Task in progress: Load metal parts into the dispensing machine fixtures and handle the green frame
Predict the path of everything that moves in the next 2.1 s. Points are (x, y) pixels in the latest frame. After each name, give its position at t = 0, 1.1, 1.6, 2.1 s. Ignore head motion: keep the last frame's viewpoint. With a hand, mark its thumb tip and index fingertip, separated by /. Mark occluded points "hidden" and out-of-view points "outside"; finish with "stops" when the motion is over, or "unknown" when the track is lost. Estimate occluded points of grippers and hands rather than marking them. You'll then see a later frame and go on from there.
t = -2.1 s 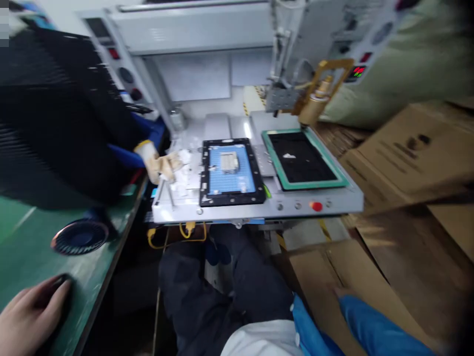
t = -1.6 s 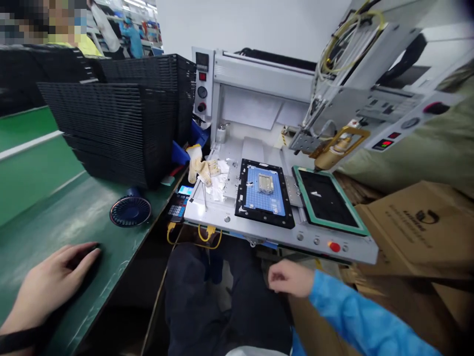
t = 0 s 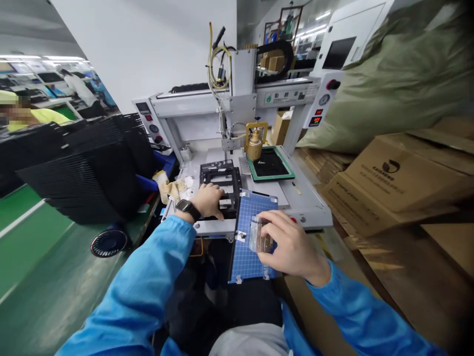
blue grid plate with metal block: (253, 237) hidden (267, 250) (274, 234)
black cut-out panel: (220, 186) outside stops
left hand: (221, 219)/(221, 198) (65, 250)/(51, 239) (114, 145)/(94, 154) unknown

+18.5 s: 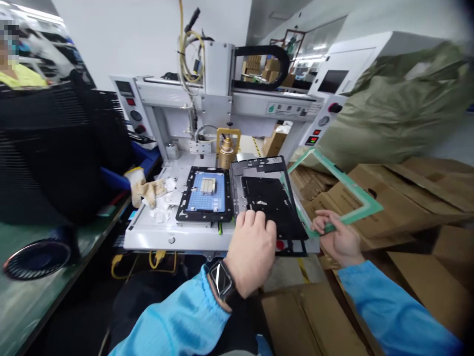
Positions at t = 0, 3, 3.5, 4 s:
green rectangular frame: (330, 192) hidden (292, 183) (292, 182)
black cut-out panel: hidden (66, 128) (265, 204) (268, 203)
left hand: (272, 249)/(269, 235) (94, 171)/(92, 149) (259, 225)/(262, 210) (264, 223)/(267, 213)

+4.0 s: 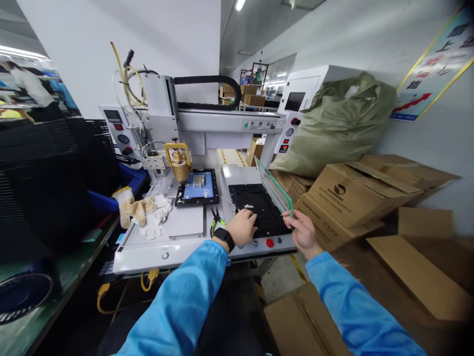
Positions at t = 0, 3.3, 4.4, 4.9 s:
left hand: (256, 228)/(257, 218) outside outside outside
right hand: (288, 218)/(284, 215) outside outside outside

